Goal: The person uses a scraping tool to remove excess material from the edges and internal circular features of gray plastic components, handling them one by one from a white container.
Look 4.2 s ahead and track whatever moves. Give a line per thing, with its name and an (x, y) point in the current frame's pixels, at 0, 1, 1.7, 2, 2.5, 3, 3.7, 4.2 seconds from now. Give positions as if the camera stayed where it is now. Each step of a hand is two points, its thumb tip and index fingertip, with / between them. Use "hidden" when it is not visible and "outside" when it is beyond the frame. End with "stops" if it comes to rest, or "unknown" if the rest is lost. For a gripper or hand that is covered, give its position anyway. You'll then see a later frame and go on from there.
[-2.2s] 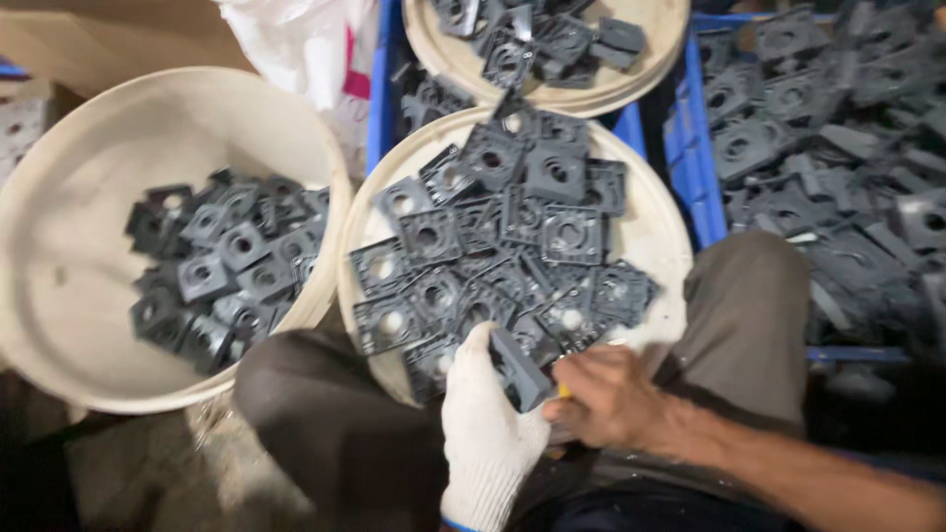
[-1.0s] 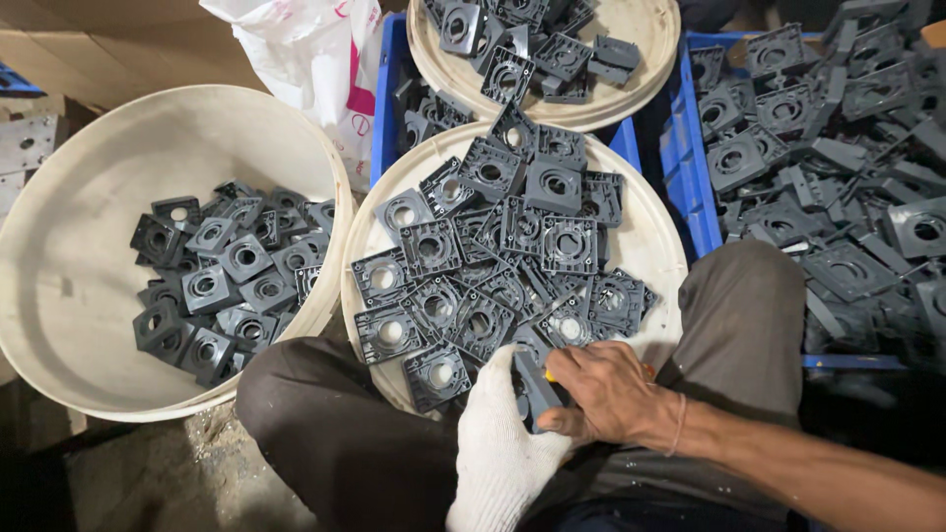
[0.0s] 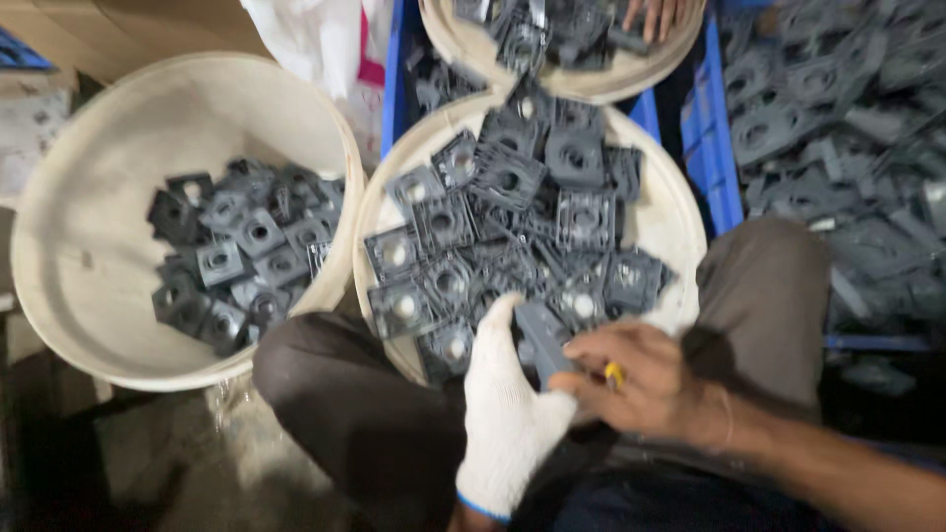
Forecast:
yellow-handled scraping knife: (613, 375) (612, 347) (582, 344) (587, 318) (572, 345) (586, 318) (595, 361) (594, 325)
gray square plastic component: (544, 343) (564, 372) (507, 366) (560, 367) (549, 358) (553, 367) (560, 360) (560, 381)
left hand: (575, 374)/(512, 295) (588, 399)/(544, 309) (556, 399)/(493, 305) (623, 431)/(558, 303) (612, 420)/(532, 303) (626, 458)/(557, 311) (618, 441)/(548, 305) (611, 443)/(538, 316)
right hand: (558, 384)/(569, 345) (576, 358)/(579, 379) (591, 347)/(572, 335) (596, 322)/(586, 313) (586, 358)/(578, 346) (598, 324)/(585, 315) (574, 387)/(579, 370) (565, 334)/(575, 351)

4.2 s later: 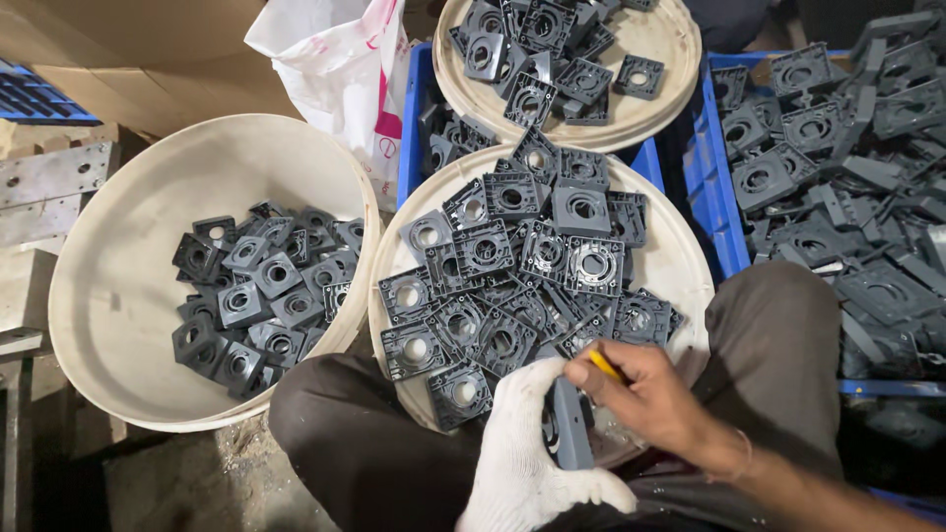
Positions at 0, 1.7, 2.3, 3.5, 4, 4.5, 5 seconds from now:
yellow-handled scraping knife: (603, 364) hidden (597, 392) (600, 405) (596, 383) (579, 376) (570, 370)
gray square plastic component: (569, 421) hidden (568, 384) (532, 404) (535, 409) (513, 403) (522, 399)
right hand: (574, 372)/(585, 389) (602, 355)/(587, 347) (619, 402)/(595, 370) (581, 429)/(582, 423) (571, 389)/(571, 403) (576, 396)/(567, 361) (568, 445)/(583, 366)

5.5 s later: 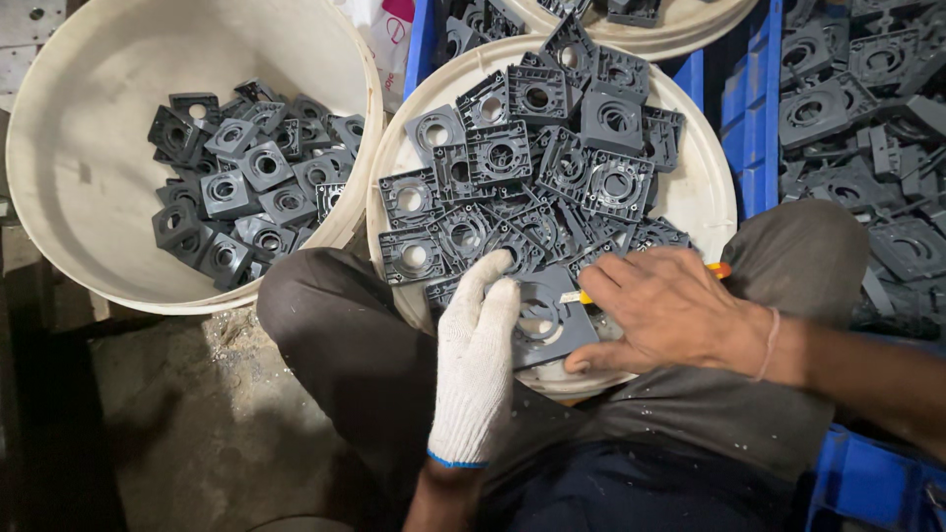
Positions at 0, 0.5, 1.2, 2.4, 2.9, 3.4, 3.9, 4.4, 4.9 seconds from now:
yellow-handled scraping knife: (587, 297) (605, 311) (645, 296) (590, 290) (588, 300) (582, 287) (595, 321) (605, 341) (615, 289)
gray square plastic component: (542, 318) (489, 292) hidden hidden hidden hidden hidden hidden hidden
gray square plastic component: (511, 251) (502, 245) (493, 238) (570, 307) (562, 301) (563, 301) (554, 303) (549, 300) (576, 309)
left hand: (505, 285)/(509, 259) (428, 273)/(440, 246) (514, 260)/(487, 226) (596, 346)/(549, 247) (568, 332)/(533, 248) (571, 334)/(536, 250) (565, 338)/(527, 253) (570, 333)/(519, 252) (591, 348)/(536, 251)
right hand: (572, 366)/(604, 291) (579, 354)/(611, 318) (616, 300)/(639, 306) (567, 378)/(598, 288) (558, 345)/(595, 301) (552, 350)/(595, 288) (553, 357)/(593, 317) (553, 349)/(563, 278) (570, 313)/(578, 309)

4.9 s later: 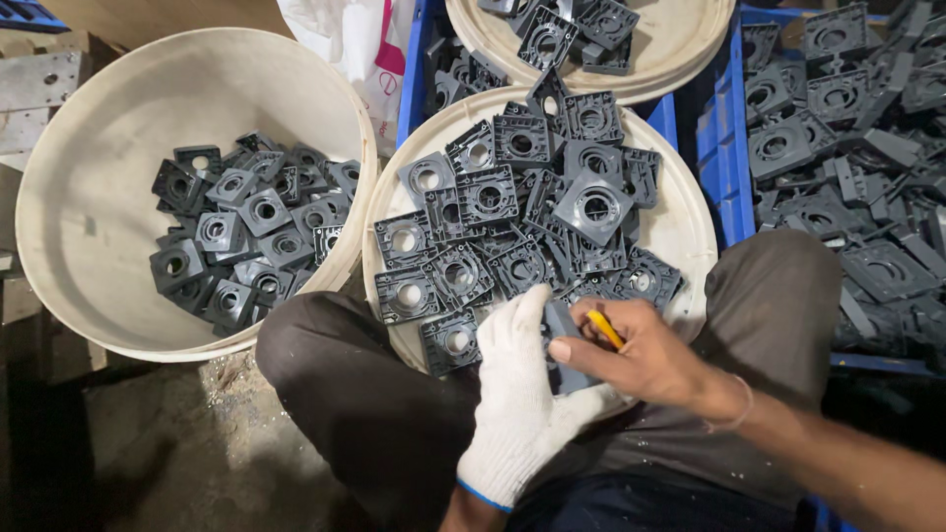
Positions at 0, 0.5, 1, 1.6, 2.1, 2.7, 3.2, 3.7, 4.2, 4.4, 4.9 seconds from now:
yellow-handled scraping knife: (603, 327) (595, 329) (579, 319) (588, 309) (599, 329) (589, 400) (585, 336) (596, 348) (627, 344) (615, 340) (587, 331)
gray square plastic component: (566, 347) (524, 340) (558, 354) (560, 357) (557, 356) (555, 353) (563, 352) (562, 351) (554, 339) (534, 340) (544, 342)
left hand: (583, 385)/(525, 293) (566, 369)/(519, 283) (623, 421)/(551, 301) (624, 434)/(547, 302) (626, 448)/(557, 303) (626, 453)/(556, 299) (628, 444)/(548, 297) (627, 446)/(546, 294) (554, 351)/(511, 283) (509, 331)/(500, 294) (514, 333)/(513, 301)
right hand: (561, 351)/(569, 346) (598, 345)/(588, 323) (587, 325)/(585, 315) (598, 313)/(592, 306) (601, 343)/(589, 340) (600, 404)/(592, 390) (594, 334)/(595, 326) (602, 362)/(593, 360) (596, 333)/(575, 341) (596, 325)/(582, 334) (574, 399)/(594, 321)

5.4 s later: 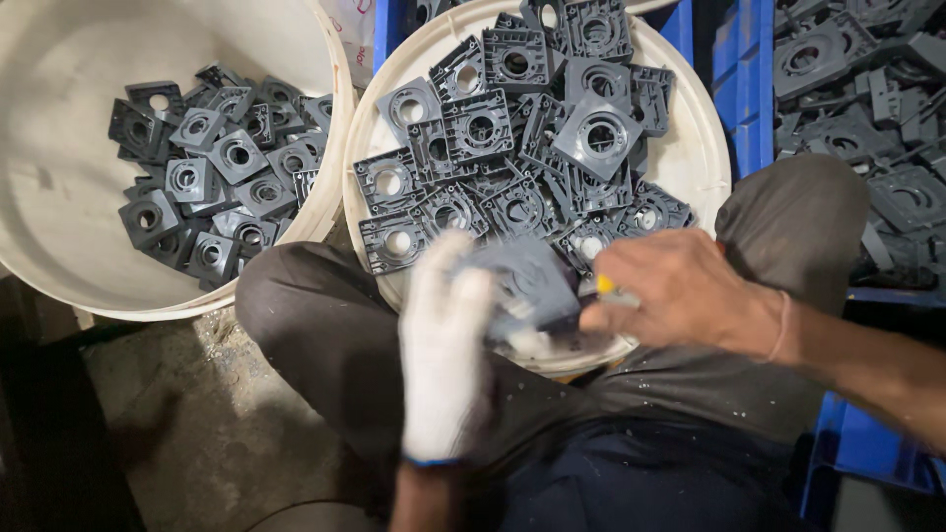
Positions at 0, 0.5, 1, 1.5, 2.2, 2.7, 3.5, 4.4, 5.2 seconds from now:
yellow-handled scraping knife: (606, 285) (639, 123) (566, 318) (615, 266) (595, 294) (596, 247) (598, 261) (589, 297) (616, 286)
gray square plastic component: (517, 288) (286, 142) stops
gray square plastic component: (599, 137) (600, 138) (533, 295) (557, 296) (581, 283) (574, 306) (591, 303) (568, 304) (570, 299)
left hand: (474, 273)/(476, 237) (490, 274)/(483, 238) (508, 288)/(490, 239) (601, 330)/(534, 232) (595, 318)/(549, 225) (622, 365)/(553, 245) (640, 388)/(568, 243) (638, 408)/(569, 247) (568, 319)/(494, 240)
right hand: (584, 323)/(621, 287) (600, 133)/(628, 101) (535, 337)/(541, 286) (607, 285)/(600, 258) (562, 341)/(607, 286) (612, 248)/(598, 241) (606, 267)/(600, 256) (604, 292)/(593, 287) (567, 307)/(571, 292)

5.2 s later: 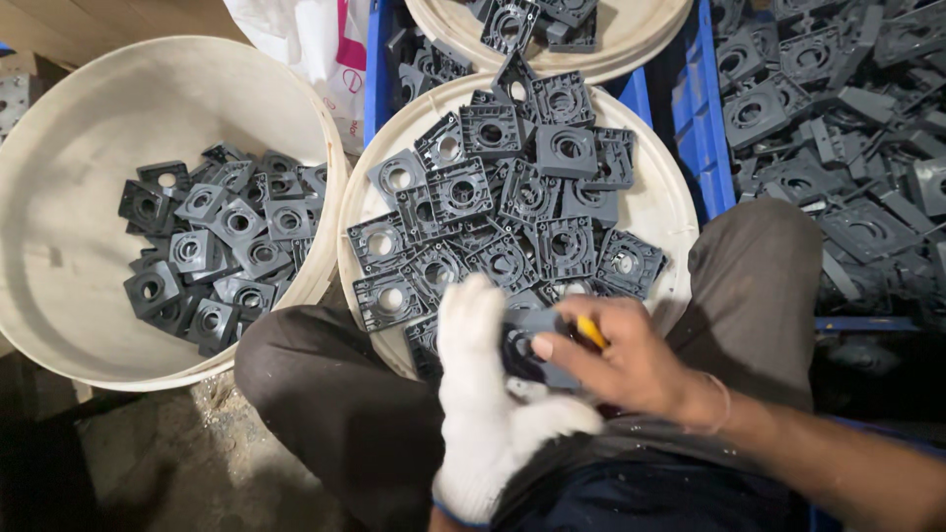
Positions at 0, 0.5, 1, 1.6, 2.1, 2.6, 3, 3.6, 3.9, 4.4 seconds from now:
yellow-handled scraping knife: (591, 331) (568, 330) (568, 341) (576, 321) (570, 350) (618, 308) (586, 278) (574, 314) (584, 330) (599, 224)
gray square plastic component: (538, 347) (543, 359) (550, 355) (547, 352) (540, 347) (568, 360) (523, 328) (529, 327) (529, 328) (258, 264)
left hand: (546, 365)/(474, 297) (585, 398)/(525, 303) (584, 398)/(528, 305) (590, 386)/(519, 295) (581, 389)/(526, 294) (563, 386)/(518, 296) (501, 328)/(524, 298) (506, 337)/(519, 303) (501, 337)/(517, 301) (470, 318)/(464, 280)
right hand: (547, 354)/(551, 339) (559, 368)/(556, 311) (554, 404)/(576, 339) (563, 407)/(592, 334) (549, 402)/(584, 342) (580, 339)/(583, 324) (568, 302)/(571, 267) (553, 369)/(590, 311) (560, 364)/(598, 327) (578, 233)/(590, 207)

